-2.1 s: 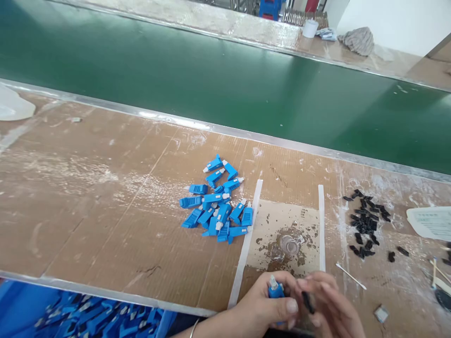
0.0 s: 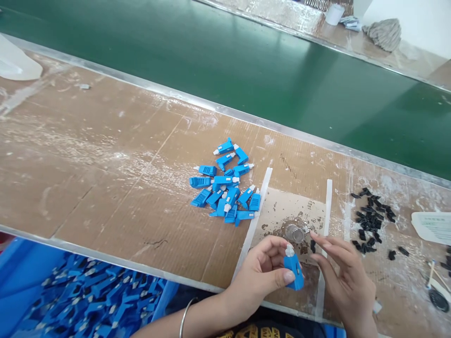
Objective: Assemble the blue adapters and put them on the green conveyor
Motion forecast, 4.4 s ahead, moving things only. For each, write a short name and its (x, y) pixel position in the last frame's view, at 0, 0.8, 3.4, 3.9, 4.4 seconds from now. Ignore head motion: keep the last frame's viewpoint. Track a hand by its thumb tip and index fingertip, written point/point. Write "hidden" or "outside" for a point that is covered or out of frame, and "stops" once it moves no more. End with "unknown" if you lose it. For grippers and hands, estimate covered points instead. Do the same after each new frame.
blue adapter: (293, 269) (288, 265) (153, 198) (148, 188) (148, 188)
blue adapter: (245, 216) (245, 216) (245, 216) (248, 220) (267, 269)
left hand: (298, 278)/(290, 253) (294, 270)/(286, 251) (167, 196)/(165, 181) (242, 223)/(245, 219) (268, 269)/(271, 262)

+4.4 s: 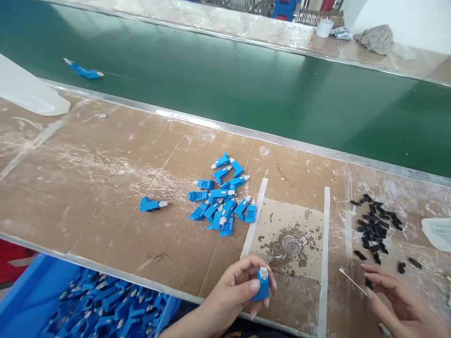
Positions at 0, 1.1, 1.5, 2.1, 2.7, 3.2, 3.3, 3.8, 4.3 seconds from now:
blue adapter: (261, 284) (273, 277) (287, 285) (307, 301) (307, 300) (291, 294) (244, 245) (136, 186) (136, 187)
small black plastic clip: hidden (298, 251) (323, 274) (319, 302) (317, 300) (301, 296) (252, 245) (193, 213) (141, 184)
left hand: (260, 285)/(266, 277) (271, 276)/(282, 269) (288, 281)/(287, 279) (310, 293)/(301, 290) (310, 293)/(298, 291) (285, 289)/(273, 281) (243, 248)/(233, 242) (166, 199)/(160, 190) (251, 222)/(249, 215)

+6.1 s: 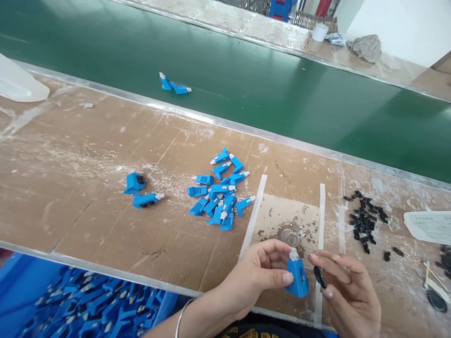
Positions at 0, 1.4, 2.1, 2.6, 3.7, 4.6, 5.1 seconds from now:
blue adapter: (297, 276) (154, 186) (93, 164) stops
blue adapter: (166, 83) (166, 83) hidden hidden (269, 256) (285, 264) (290, 270)
blue adapter: (181, 89) (181, 89) (214, 96) (244, 129) (267, 186) stops
small black plastic clip: hidden (356, 223) hidden hidden (301, 243) (308, 270) (301, 269)
left hand: (299, 284)/(292, 258) (160, 190)/(162, 179) (213, 104)/(208, 89) (247, 134)/(244, 134) (277, 260)/(277, 254) (295, 270)/(292, 265) (299, 277)/(294, 272)
right hand: (326, 286)/(332, 263) (362, 228)/(356, 221) unknown

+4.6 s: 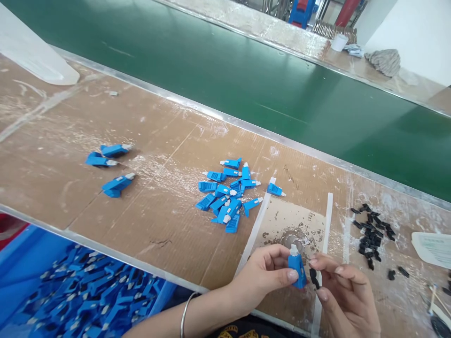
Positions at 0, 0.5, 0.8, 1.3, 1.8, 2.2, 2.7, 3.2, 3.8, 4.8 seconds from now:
blue adapter: (296, 269) (299, 276) (296, 270) (282, 279) (137, 170) (134, 154) stops
blue adapter: (252, 205) (252, 205) (252, 205) (252, 205) (252, 205) (255, 202) (276, 261) (271, 256) (273, 257) (296, 274)
small black plastic clip: (314, 278) (307, 277) (301, 274) (286, 279) hidden hidden hidden hidden hidden hidden
small black plastic clip: hidden hidden hidden hidden hidden hidden (356, 243) (324, 252) (304, 250) (303, 276)
left hand: (302, 276)/(297, 271) (306, 284)/(298, 278) (303, 276)/(295, 278) (278, 287)/(273, 275) (157, 185)/(140, 168) (252, 214)/(255, 205) (276, 263)/(279, 254) (279, 257)/(280, 250) (281, 258)/(287, 251) (302, 275)/(308, 271)
right hand: (327, 288)/(336, 276) (318, 288)/(329, 275) (303, 305)/(302, 276) (340, 257)/(334, 237) unknown

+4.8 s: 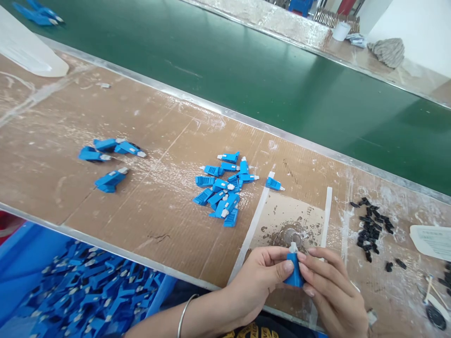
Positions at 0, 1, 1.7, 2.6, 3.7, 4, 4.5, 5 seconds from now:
blue adapter: (293, 268) (137, 154) stops
blue adapter: (273, 183) (273, 183) (276, 199) (269, 247) (296, 275) (292, 270) (193, 207) (155, 152)
small black plastic clip: hidden (354, 204) hidden (305, 245) (305, 275) hidden hidden hidden
small black plastic clip: hidden hidden hidden hidden hidden hidden (361, 235) (348, 240)
left hand: (300, 268)/(306, 264) (191, 165)/(182, 152) (263, 203)/(270, 201) (274, 255)/(277, 243) (300, 283)/(297, 267) (300, 272)/(300, 270) (206, 213)/(199, 198) (228, 209)/(227, 202)
right hand: (307, 284)/(298, 271) (356, 206)/(348, 204) (345, 225)/(336, 216) (309, 252)/(305, 233) (314, 289)/(308, 284) (302, 305)/(296, 273) (362, 235)/(356, 226) unknown

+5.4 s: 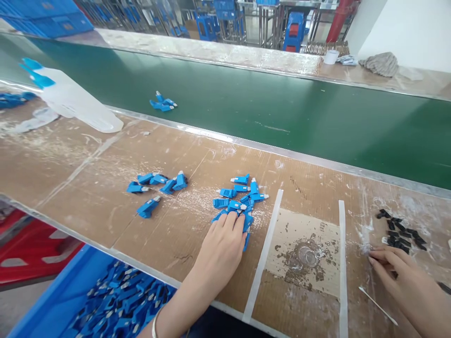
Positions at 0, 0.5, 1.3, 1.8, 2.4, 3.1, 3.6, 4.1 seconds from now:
blue adapter: (245, 239) (271, 246) (291, 267) (311, 294) (299, 296) (164, 199) stops
blue adapter: hidden (239, 240) (239, 240) (239, 240) (239, 240) (238, 241) (248, 245) (276, 270)
small black plastic clip: (356, 262) (338, 270) (326, 272) (323, 297) (307, 298) hidden hidden hidden
small black plastic clip: hidden hidden hidden hidden hidden (386, 258) (342, 264) (322, 261)
left hand: (240, 231)/(244, 224) (257, 265)/(267, 262) (293, 274)/(297, 250) (317, 301)/(311, 261) (294, 293)/(294, 271) (234, 244)/(234, 238) (247, 254)/(249, 247) (274, 277)/(276, 258)
right hand: (374, 257)/(369, 258) (344, 281)/(334, 261) (331, 283)/(330, 257) (330, 309)/(322, 298) (352, 311)/(343, 277) (383, 260)/(379, 256) (346, 272)/(344, 252) (327, 269)/(320, 249)

